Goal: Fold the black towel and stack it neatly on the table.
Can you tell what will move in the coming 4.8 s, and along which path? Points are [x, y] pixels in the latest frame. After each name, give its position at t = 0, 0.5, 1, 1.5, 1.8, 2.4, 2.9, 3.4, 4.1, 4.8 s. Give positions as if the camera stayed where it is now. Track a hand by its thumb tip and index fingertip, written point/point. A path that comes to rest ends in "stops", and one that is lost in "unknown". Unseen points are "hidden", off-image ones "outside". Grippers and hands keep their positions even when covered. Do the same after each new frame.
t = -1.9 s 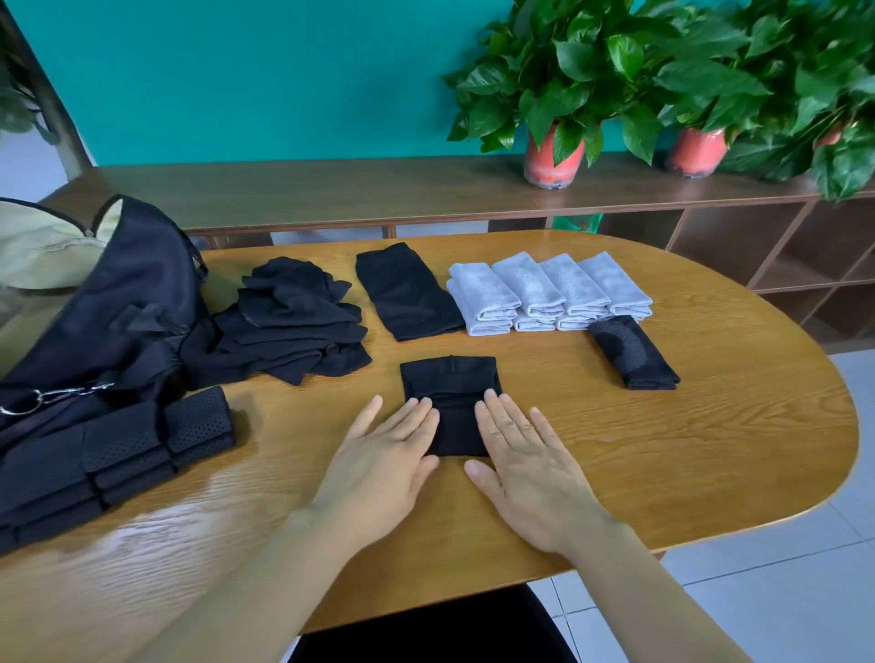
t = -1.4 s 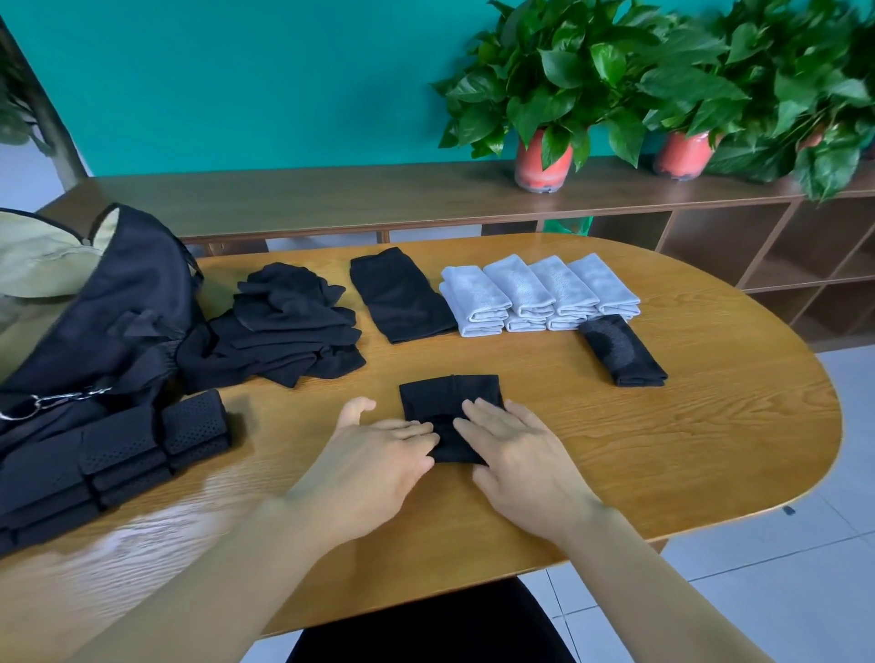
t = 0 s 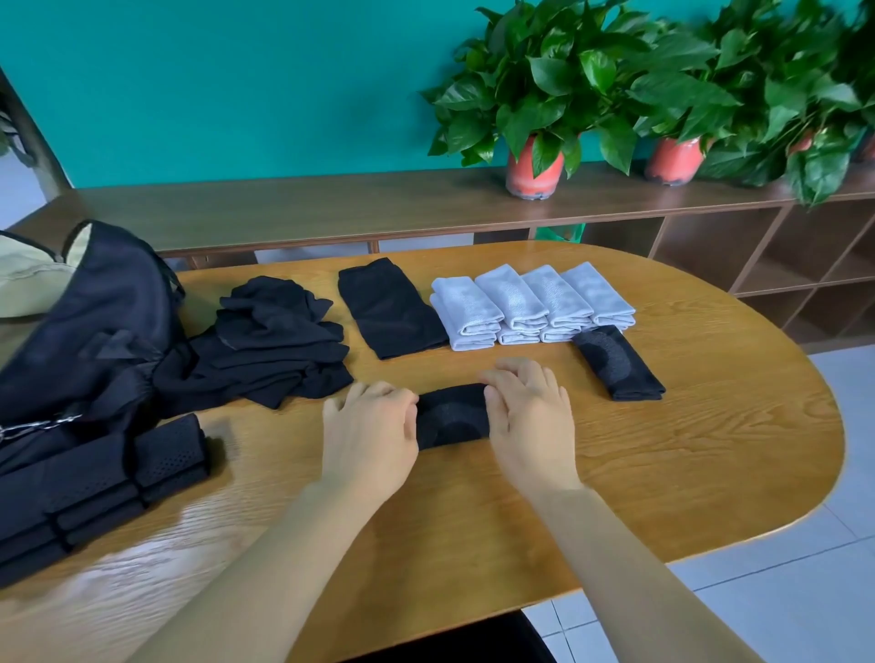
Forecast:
black towel with gray ring pattern: [451, 414] [448, 421] [527, 415] [570, 380] [570, 372] stops
black towel with gray ring pattern: [391, 308] [391, 308] [391, 308] [391, 308] [391, 308] [391, 308] [390, 312] [412, 399] [407, 448] [426, 464]
left hand: [406, 394]/[418, 382] [435, 450]/[425, 395] [514, 415]/[508, 376] [561, 374]/[555, 342] [563, 362]/[553, 339] [450, 380]/[448, 361] [333, 381]/[337, 367] [344, 427]/[353, 406] [401, 503]/[372, 419] [419, 442]/[385, 372]
right hand: [495, 386]/[482, 376] [474, 431]/[469, 389] [559, 470]/[547, 447] [590, 432]/[581, 407] [584, 424]/[576, 394] [534, 414]/[525, 381] [403, 365]/[396, 336] [432, 496]/[414, 486] [411, 499]/[427, 427] [430, 423]/[444, 369]

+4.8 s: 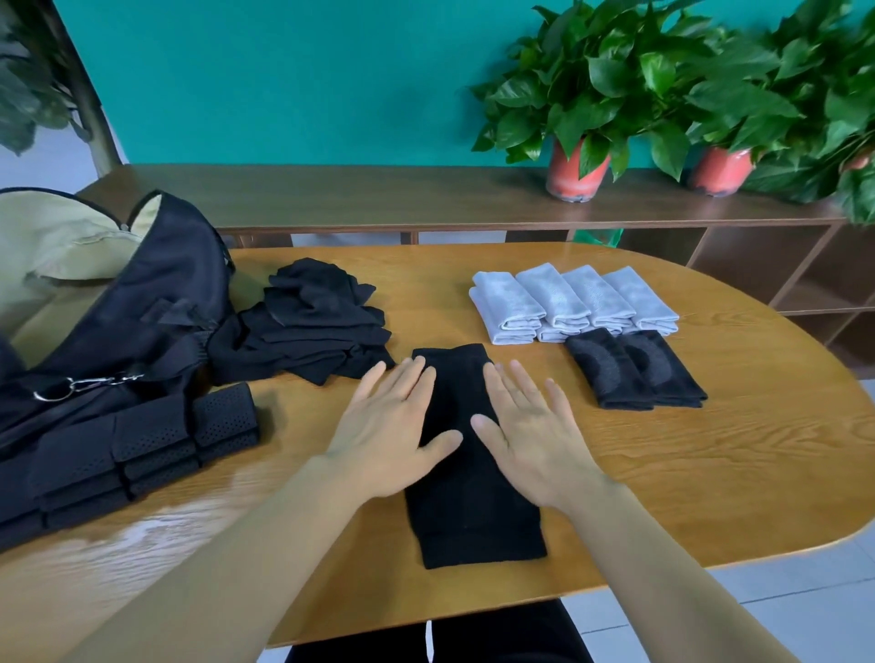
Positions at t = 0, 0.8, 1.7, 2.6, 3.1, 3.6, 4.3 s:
black towel with gray ring pattern: [462, 451] [468, 456] [457, 436] [454, 425] [452, 417] [471, 428] [471, 414]
left hand: [464, 426]/[431, 357] [459, 431]/[411, 358] [451, 495]/[431, 513] [419, 434]/[401, 436] [479, 508]/[460, 438] [449, 452]/[442, 415] [481, 429]/[475, 399]
right hand: [477, 409]/[489, 358] [480, 381]/[501, 351] [510, 516]/[501, 480] [506, 435]/[527, 450] [476, 498]/[476, 425] [452, 528]/[457, 477] [514, 434]/[513, 426]

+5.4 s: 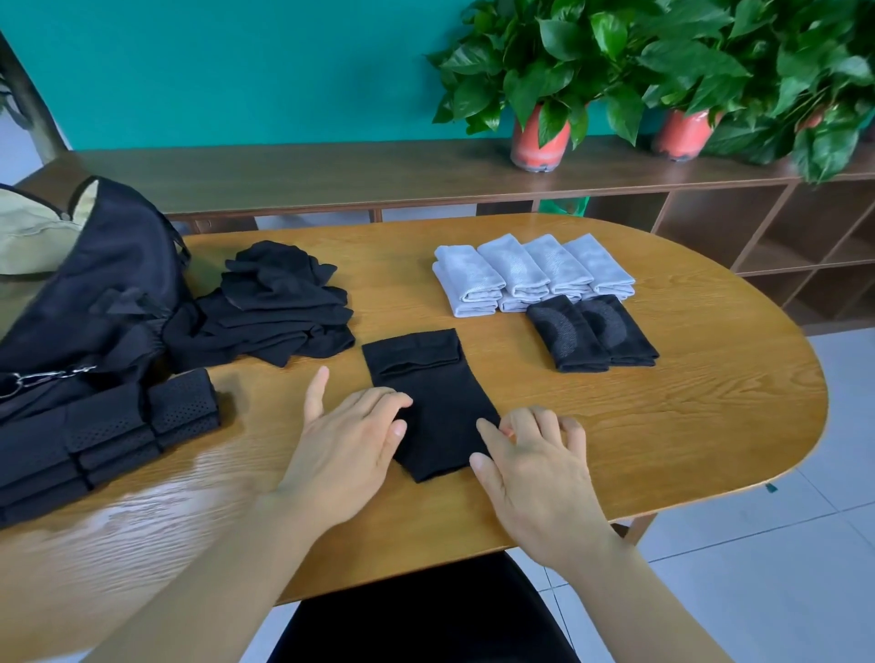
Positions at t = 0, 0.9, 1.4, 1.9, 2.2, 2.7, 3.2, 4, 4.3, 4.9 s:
black towel with gray ring pattern: [433, 403] [422, 388] [430, 383] [434, 385] [425, 380] [428, 392] [433, 393] [439, 375] [438, 374] [431, 370]
left hand: [392, 413]/[402, 404] [409, 419]/[396, 440] [413, 377]/[386, 405] [398, 410]/[389, 406] [424, 422]/[426, 372] [405, 419]/[418, 390] [434, 433]/[442, 397] [406, 350]/[386, 346] [378, 352]/[394, 352] [413, 376]/[404, 344]
right hand: [481, 448]/[490, 436] [469, 429]/[459, 410] [480, 395]/[488, 418] [495, 401]/[488, 397] [428, 426]/[428, 368] [451, 444]/[462, 397] [469, 431]/[440, 397] [479, 352]/[490, 346] [496, 343]/[496, 357] [441, 375]/[451, 342]

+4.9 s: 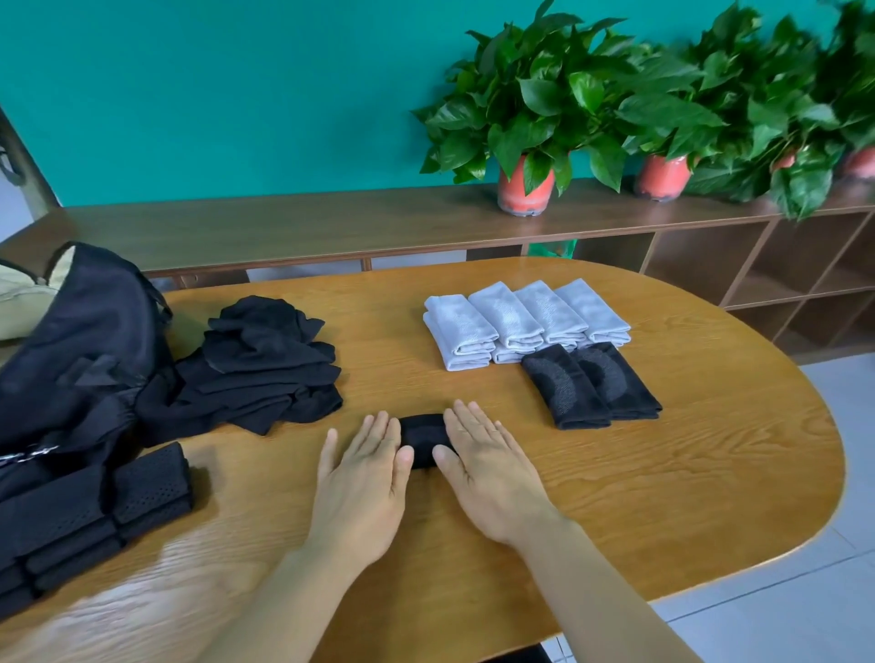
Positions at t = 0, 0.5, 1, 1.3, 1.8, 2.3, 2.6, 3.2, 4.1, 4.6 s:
black towel with gray ring pattern: [424, 439] [435, 470] [499, 452] [595, 384] [600, 388] [596, 387] [603, 385] [623, 366] stops
black towel: hidden hidden hidden hidden hidden hidden hidden hidden [265, 342] [265, 312]
crumpled black towel: hidden hidden hidden hidden hidden hidden hidden hidden [232, 305] [221, 321]
left hand: [403, 447]/[395, 405] [399, 440]/[382, 466] [497, 394]/[487, 389] [602, 321]/[589, 309] [615, 326]/[605, 338] [617, 357]/[620, 343] [614, 355]/[619, 337] [429, 385]/[436, 348] [231, 374]/[233, 340] [190, 348]/[216, 373]
right hand: [435, 441]/[444, 401] [489, 448]/[487, 442] [561, 460]/[566, 463] [654, 393]/[671, 383] [659, 381]/[674, 383] [640, 393]/[625, 387] [643, 391]/[627, 381] [543, 372]/[534, 362] [287, 346]/[290, 360] [269, 247]/[275, 260]

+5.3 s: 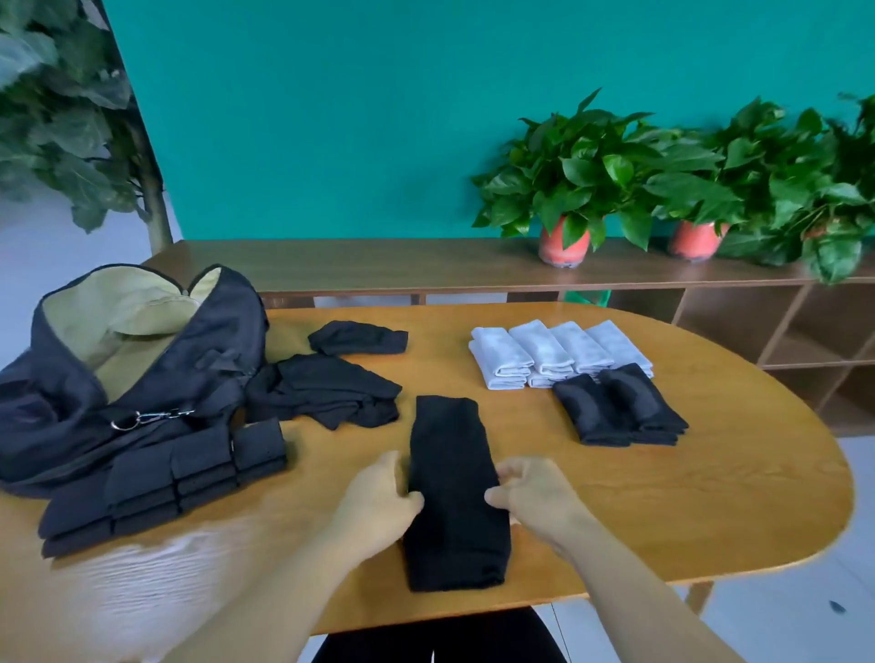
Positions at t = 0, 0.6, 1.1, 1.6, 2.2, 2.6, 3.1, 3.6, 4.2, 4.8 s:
black towel: [454, 489] [453, 498] [458, 497] [450, 492] [450, 481] [458, 467] [463, 458] [464, 451] [463, 445] [460, 443]
left hand: [422, 488]/[409, 448] [453, 436]/[441, 397] [456, 452]/[438, 404] [452, 448]/[434, 403] [431, 484]/[422, 436] [455, 497]/[442, 437] [445, 514]/[443, 485] [453, 513]/[449, 509] [449, 453]/[434, 468] [428, 468]/[437, 457]
right hand: [490, 502]/[478, 491] [493, 411]/[498, 416] [494, 405]/[494, 394] [443, 446]/[462, 412] [471, 461]/[487, 418] [472, 483]/[485, 441] [516, 484]/[510, 457] [499, 527]/[492, 491] [493, 460]/[504, 474] [512, 470]/[502, 450]

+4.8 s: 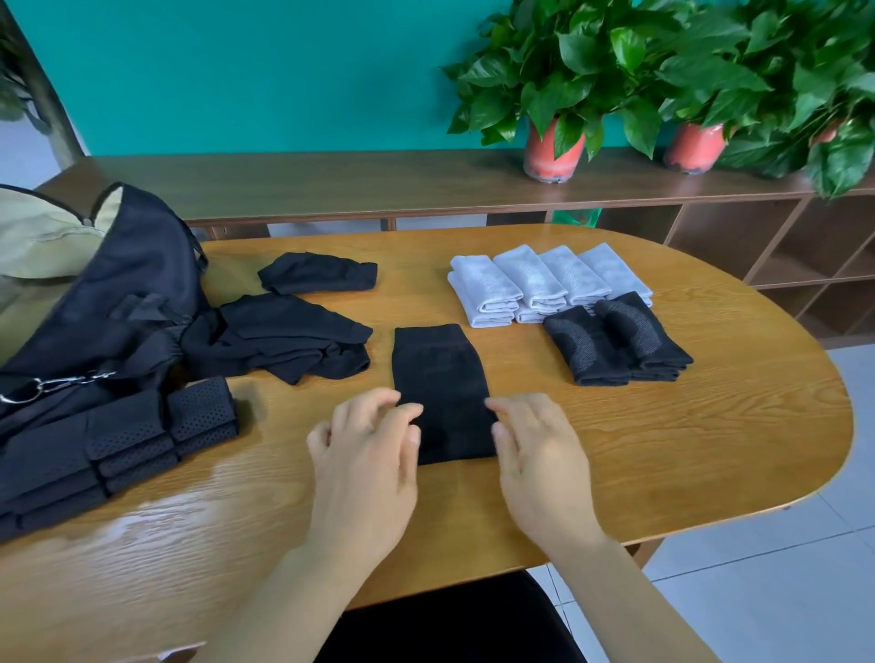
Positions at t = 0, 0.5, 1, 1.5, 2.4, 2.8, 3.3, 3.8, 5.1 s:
black towel: [443, 394] [445, 393] [458, 417] [449, 398] [462, 404] [460, 401] [457, 412] [454, 414] [457, 392]
left hand: [407, 425]/[417, 410] [426, 457]/[415, 451] [406, 423]/[406, 425] [472, 450]/[461, 413] [472, 483]/[480, 421] [449, 430]/[427, 390] [454, 472]/[445, 411] [423, 469]/[438, 459] [406, 406]/[416, 402]
right hand: [504, 421]/[491, 399] [465, 460]/[461, 408] [434, 494]/[441, 453] [491, 398]/[478, 386] [515, 402]/[516, 393] [510, 422]/[497, 393] [487, 468]/[486, 443] [496, 495]/[469, 431] [520, 387]/[513, 394]

